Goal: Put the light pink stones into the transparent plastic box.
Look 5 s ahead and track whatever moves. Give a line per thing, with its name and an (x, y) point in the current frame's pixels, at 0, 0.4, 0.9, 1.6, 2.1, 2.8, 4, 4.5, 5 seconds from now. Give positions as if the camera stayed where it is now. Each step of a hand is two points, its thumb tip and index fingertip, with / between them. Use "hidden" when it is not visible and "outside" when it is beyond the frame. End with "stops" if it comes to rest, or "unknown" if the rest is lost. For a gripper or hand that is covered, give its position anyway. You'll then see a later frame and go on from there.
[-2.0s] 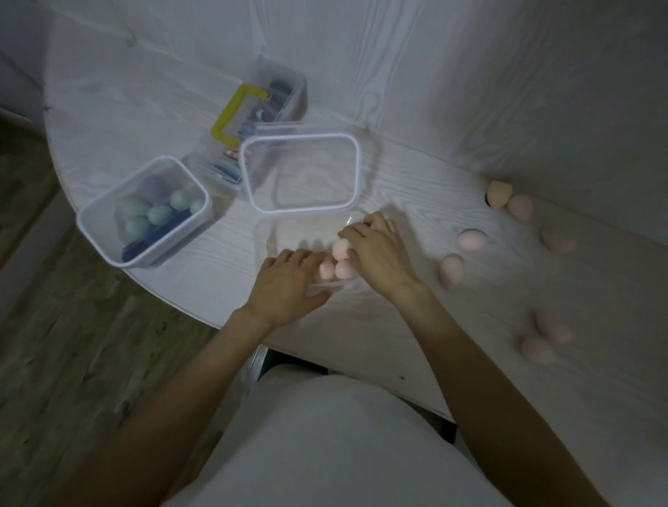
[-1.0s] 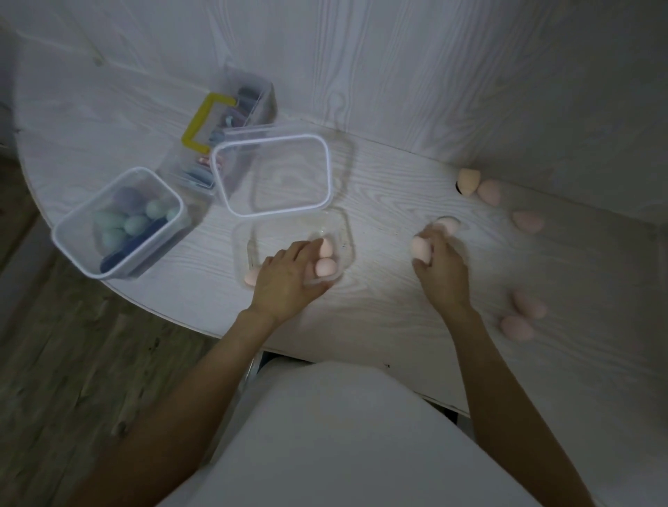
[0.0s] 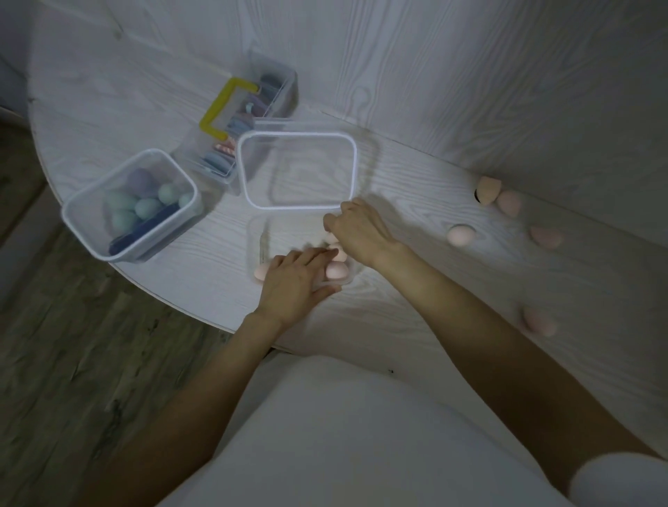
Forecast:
light pink egg-shaped sponge: (331, 236) (389, 240) stops
light pink egg-shaped sponge: (460, 235) (455, 232) (450, 228) (344, 249) (341, 245) (396, 257) stops
light pink egg-shaped sponge: (540, 321) (540, 321) (540, 321) (540, 321) (540, 321) (540, 321) (422, 271) (423, 269) (400, 242)
left hand: (339, 284)/(333, 252) (341, 285)/(341, 252) (362, 289)/(367, 248) (344, 279)/(335, 264) (341, 286)/(338, 259) (357, 299)/(364, 260) (396, 321)/(408, 289) (398, 321)/(410, 285) (385, 292)/(387, 253)
right hand: (345, 221)/(333, 217) (425, 232)/(407, 218) (450, 242)/(453, 222) (346, 247)/(345, 242) (342, 246)/(334, 236) (419, 270)/(413, 256) (422, 293)/(421, 275) (432, 293)/(432, 292) (410, 241)/(406, 236)

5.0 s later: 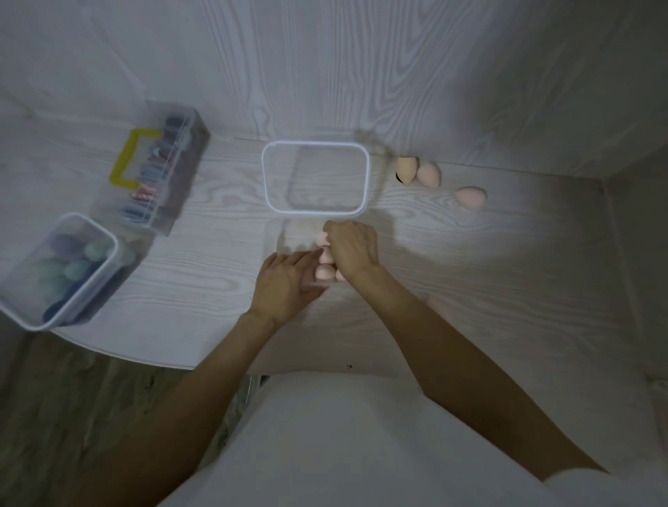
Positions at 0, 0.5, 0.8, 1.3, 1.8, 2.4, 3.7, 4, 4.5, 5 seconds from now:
light pink egg-shaped sponge: (438, 308) (438, 308) (439, 322) (317, 222) (307, 252) hidden hidden (307, 258) stops
light pink egg-shaped sponge: (471, 197) (471, 197) (471, 197) (468, 200) (353, 214) (296, 232) hidden (314, 240) stops
light pink egg-shaped sponge: (429, 175) (429, 175) (429, 175) (429, 175) (429, 175) (429, 175) hidden (421, 245) (454, 275) (409, 257)
peach-orange egg-shaped sponge: (406, 169) (406, 169) (406, 169) (406, 169) (406, 169) (406, 169) (404, 171) (414, 245) (423, 233) (282, 239)
left hand: (324, 290)/(317, 253) (367, 280)/(372, 249) (418, 324)/(437, 306) (307, 241)/(304, 218) (307, 257)/(308, 243) (322, 302)/(309, 260) (386, 213)/(394, 196) (412, 244)/(420, 209) (418, 246)/(428, 220) (284, 252)/(290, 230)
right hand: (335, 236)/(332, 233) (441, 286)/(439, 273) (474, 273)/(470, 257) (459, 218)/(451, 207) (352, 223)/(361, 193) (311, 234)/(305, 240) (404, 185)/(398, 162) (421, 255)/(414, 229) (444, 281)/(450, 259) (394, 259)/(401, 242)

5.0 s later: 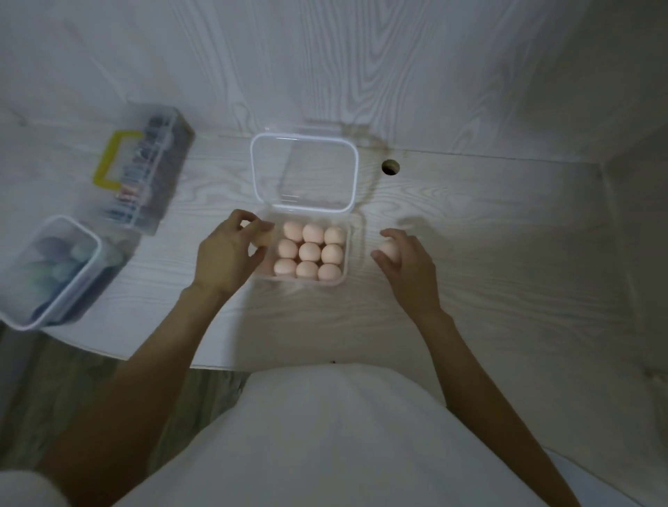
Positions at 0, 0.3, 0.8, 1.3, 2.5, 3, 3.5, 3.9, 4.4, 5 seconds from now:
clear plastic box with white-rimmed lid: (299, 249) (299, 249) (299, 249) (299, 249) (299, 249) (304, 251) (307, 259) (253, 270) (124, 263) (75, 259)
clear box of green and purple sponges: (55, 272) (55, 272) (55, 272) (55, 272) (55, 272) (55, 272) (55, 272) (55, 272) (55, 272) (92, 281)
light pink egg-shaped sponge: (332, 254) (332, 254) (332, 254) (332, 254) (332, 254) (332, 254) (332, 254) (332, 254) (137, 255) (42, 243)
light pink egg-shaped sponge: (335, 235) (335, 235) (335, 235) (335, 235) (335, 235) (335, 235) (335, 235) (335, 235) (131, 230) (26, 229)
light pink egg-shaped sponge: (309, 252) (309, 252) (309, 252) (309, 252) (309, 252) (309, 252) (309, 252) (309, 252) (111, 266) (31, 262)
light pink egg-shaped sponge: (313, 233) (313, 233) (313, 233) (313, 233) (313, 233) (313, 233) (313, 233) (313, 233) (103, 241) (9, 247)
light pink egg-shaped sponge: (287, 249) (287, 249) (287, 249) (287, 249) (287, 249) (287, 249) (287, 249) (287, 249) (84, 277) (15, 281)
light pink egg-shaped sponge: (293, 230) (293, 230) (293, 230) (293, 230) (293, 230) (293, 230) (293, 230) (293, 230) (79, 251) outside
light pink egg-shaped sponge: (389, 251) (373, 248) (289, 217) (268, 234) (274, 240) (274, 240) (274, 240) (274, 240) (33, 262) outside
peach-orange egg-shaped sponge: (261, 235) (268, 246) hidden hidden (270, 257) (270, 257) (270, 257) (270, 257) (39, 288) outside
left hand: (263, 249)/(268, 226) (256, 258)/(267, 247) (260, 252)/(261, 255) (290, 281)/(269, 248) (251, 184)/(247, 169) (278, 261)/(250, 222) (282, 282)/(258, 246) (109, 295)/(92, 266) (8, 312)/(2, 304) outside
right hand: (374, 253)/(381, 236) (359, 249)/(365, 230) (294, 230)/(290, 207) (276, 243)/(280, 250) (366, 175)/(384, 159) (307, 285)/(323, 246) (312, 280)/(323, 243) (238, 281)/(263, 239) (118, 252)/(121, 246) (54, 242)/(73, 238)

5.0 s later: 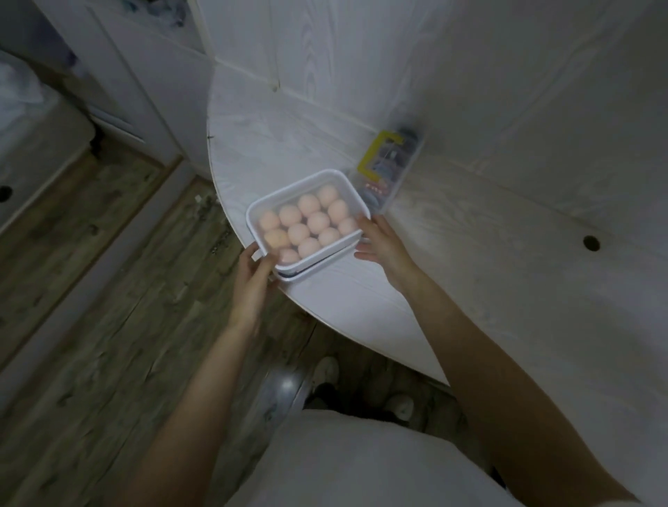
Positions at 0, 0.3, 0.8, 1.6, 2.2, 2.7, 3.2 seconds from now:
clear plastic box with white-rimmed lid: (308, 224) (396, 272) (605, 338) outside outside outside hidden
clear box of green and purple sponges: (311, 247) (391, 289) (588, 355) outside outside stops
clear case with yellow handle: (386, 167) (386, 167) (386, 167) (386, 167) (386, 167) (386, 167) (421, 205)
light pink egg-shaped sponge: (337, 211) (439, 275) outside outside outside hidden hidden
light pink egg-shaped sponge: (328, 194) (435, 254) outside outside outside hidden hidden
light pink egg-shaped sponge: (318, 222) (412, 277) (664, 363) outside outside hidden hidden
light pink egg-shaped sponge: (309, 204) (413, 256) outside outside outside hidden hidden
light pink egg-shaped sponge: (299, 232) (388, 279) (635, 352) outside outside hidden hidden
light pink egg-shaped sponge: (290, 214) (390, 257) (654, 335) outside outside hidden hidden
light pink egg-shaped sponge: (269, 221) (366, 253) (626, 317) outside outside hidden hidden
peach-orange egg-shaped sponge: (277, 238) (365, 275) (614, 337) outside outside hidden hidden
left hand: (276, 253)/(267, 242) (369, 294)/(355, 272) (615, 346)/(603, 330) outside outside (410, 224)/(381, 182) (411, 246)/(389, 188)
right hand: (356, 216)/(356, 214) (455, 294)/(454, 284) outside outside outside (477, 236)/(469, 230) (454, 195)/(473, 195)

